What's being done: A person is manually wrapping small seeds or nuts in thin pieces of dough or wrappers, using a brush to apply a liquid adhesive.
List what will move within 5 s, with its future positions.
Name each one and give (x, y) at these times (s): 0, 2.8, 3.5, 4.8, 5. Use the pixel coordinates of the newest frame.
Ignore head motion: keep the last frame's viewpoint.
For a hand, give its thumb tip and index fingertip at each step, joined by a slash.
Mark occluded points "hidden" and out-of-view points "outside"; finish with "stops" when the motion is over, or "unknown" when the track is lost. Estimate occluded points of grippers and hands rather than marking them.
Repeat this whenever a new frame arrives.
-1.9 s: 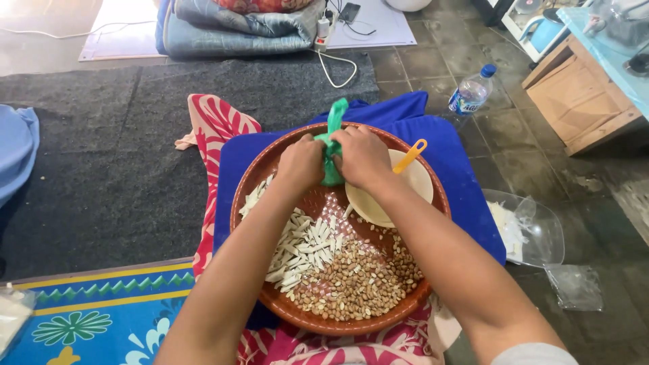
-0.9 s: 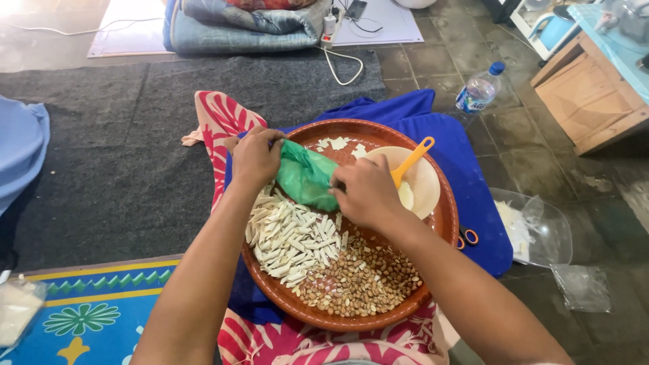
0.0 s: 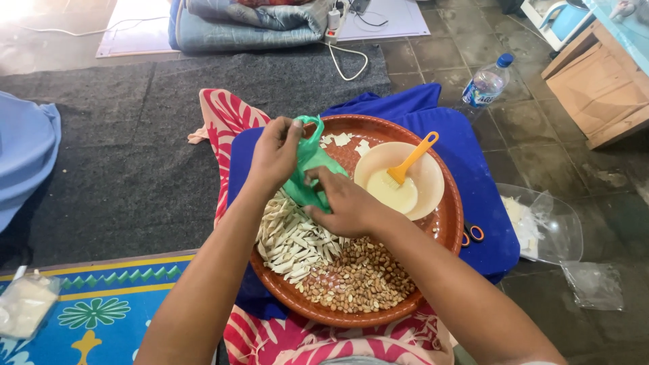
blue lap table: (371, 205) (371, 205) (371, 205) (363, 197) (362, 194)
left hand: (300, 126)/(303, 135) (246, 362)/(208, 353) (333, 312)/(330, 296) (236, 257)/(230, 254) (236, 256)/(223, 251)
right hand: (310, 211)/(312, 184) (389, 254)/(389, 250) (384, 282)/(392, 290) (489, 228)/(501, 218) (489, 228)/(507, 218)

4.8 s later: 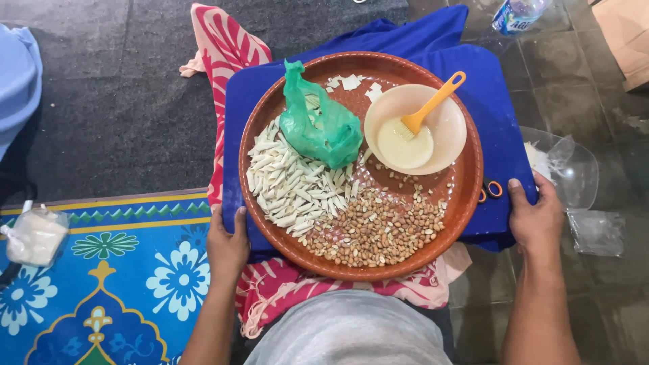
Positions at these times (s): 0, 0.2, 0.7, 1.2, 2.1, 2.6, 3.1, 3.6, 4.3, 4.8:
green plastic bag: (318, 126) (318, 126) (318, 126) (318, 126) (318, 126) (315, 101) (306, 127) stops
round brown tray: (360, 165) (360, 165) (360, 165) (363, 181) stops
left hand: (241, 211)/(235, 207) (241, 209)/(228, 204) (266, 228)/(238, 210) (274, 254)/(252, 219) (297, 150)/(291, 135) (319, 121)/(292, 127) (288, 117)/(271, 118) (290, 114)/(292, 107) (315, 135)/(314, 116) (311, 129)/(310, 108)
right hand: (515, 187)/(530, 175) (515, 187)/(537, 176) (455, 219)/(487, 192) (464, 235)/(485, 189) (386, 176)/(401, 135) (319, 151)/(318, 143) (332, 127)/(314, 135) (326, 154)/(315, 123) (327, 133)/(332, 134) (330, 136)/(337, 139)

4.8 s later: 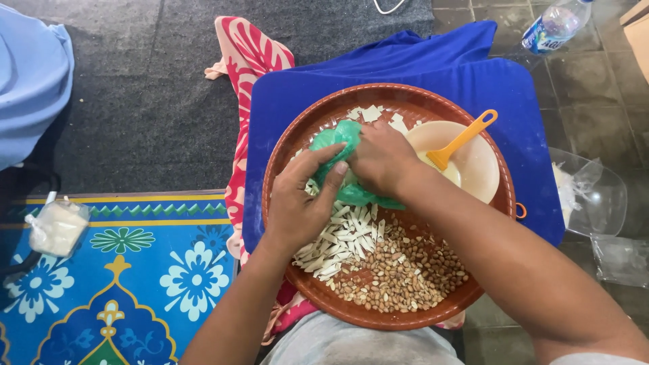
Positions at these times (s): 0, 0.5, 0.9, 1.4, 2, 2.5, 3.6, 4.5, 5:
green plastic bag: (342, 162) (342, 165) (352, 162) (360, 172) (348, 159) stops
small square dough wrapper: hidden (383, 142) (405, 150) (437, 187) (406, 262) (371, 253) (369, 236) (368, 233) (373, 232)
left hand: (344, 168)/(345, 147) (306, 119)/(281, 90) (374, 175)/(358, 144) (347, 145)/(369, 136) (395, 271)/(394, 241) (365, 258)/(368, 245) (359, 243)/(358, 225) (360, 241)/(357, 222) (365, 238)/(362, 221)
right hand: (357, 161)/(364, 164) (392, 145)/(388, 139) (419, 151)/(409, 160) (451, 184)/(446, 190) (415, 264)/(411, 251) (416, 265)/(419, 250) (419, 261)/(416, 250) (394, 248)/(394, 241) (392, 249)/(393, 241)

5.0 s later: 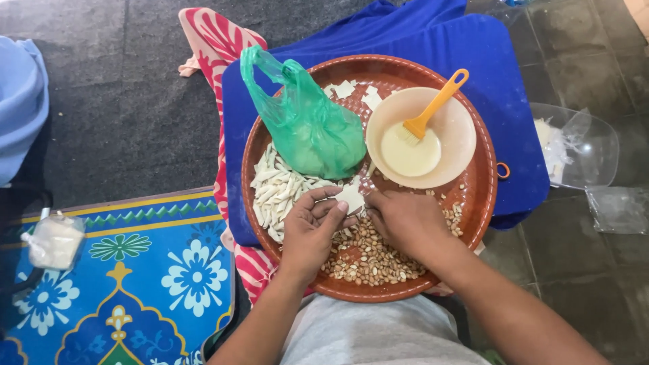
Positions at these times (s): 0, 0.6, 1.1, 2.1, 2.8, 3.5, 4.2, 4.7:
small square dough wrapper: (350, 199) (359, 209) (359, 215) (353, 204) (325, 211) (331, 206) (350, 164) (365, 172)
orange pastry brush: (435, 104) (435, 104) (435, 104) (435, 104) (435, 104) (435, 104) (434, 111) (447, 125)
left hand: (342, 205)/(338, 189) (350, 215)/(348, 200) (355, 211)/(355, 200) (349, 210)/(353, 196) (318, 213)/(309, 195) (324, 206)/(317, 190) (342, 163)/(335, 150) (358, 170)/(346, 153)
right hand: (374, 214)/(376, 207) (381, 217)/(386, 207) (375, 219)/(382, 215) (365, 215)/(361, 206) (311, 136)/(307, 115) (324, 99)/(313, 89) (444, 90)/(456, 84) (467, 111)/(477, 100)

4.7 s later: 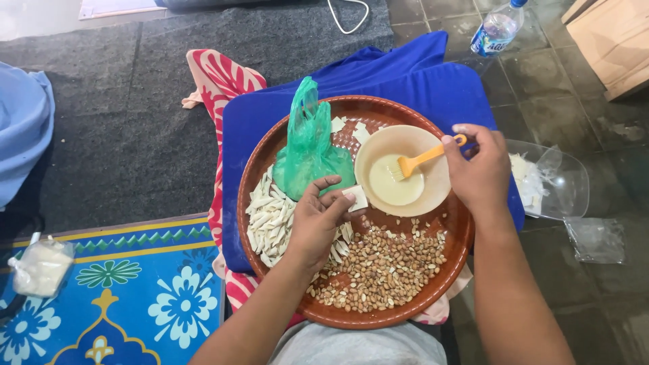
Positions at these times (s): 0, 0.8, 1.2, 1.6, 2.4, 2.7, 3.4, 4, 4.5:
small square dough wrapper: (355, 199) (370, 199) (373, 202) (376, 202) (380, 204) (370, 189) (371, 180) (369, 169) (371, 168)
orange pastry brush: (430, 155) (431, 151) (431, 151) (431, 151) (431, 151) (431, 151) (421, 159) (436, 168) (469, 162)
left hand: (348, 196)/(337, 180) (360, 205)/(349, 182) (360, 205)/(344, 182) (359, 207)/(348, 185) (376, 208)/(375, 208) (365, 192)/(365, 192) (364, 183)/(366, 184) (359, 177)/(363, 175) (361, 179)/(366, 173)
right hand: (447, 143)/(456, 133) (375, 204)/(377, 200) (373, 213)/(387, 181) (377, 208)/(383, 198) (391, 200)/(395, 197) (451, 150)/(479, 138) (421, 155)/(425, 155) (441, 166)/(438, 164) (495, 160)/(487, 158)

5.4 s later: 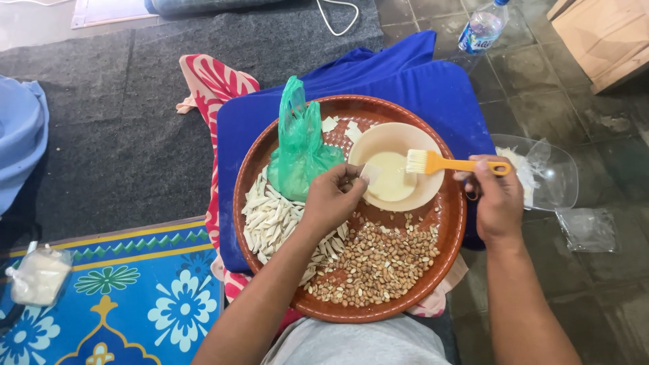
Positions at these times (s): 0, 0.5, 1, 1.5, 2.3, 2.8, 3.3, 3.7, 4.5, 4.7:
small square dough wrapper: (369, 174) (369, 174) (368, 177) (369, 177) (369, 177) (370, 177) (370, 175) (368, 172) (377, 168) (381, 169)
orange pastry brush: (456, 165) (459, 168) (461, 168) (463, 164) (460, 170) (462, 172) (462, 171) (457, 171) (438, 178) (436, 186)
right hand: (480, 164)/(473, 158) (479, 178)/(475, 169) (485, 171)/(480, 163) (491, 170)/(485, 159) (489, 172)/(479, 163) (491, 172)/(481, 165) (493, 169)/(483, 162) (487, 171)/(477, 165) (450, 188)/(445, 180) (449, 195)/(442, 189)

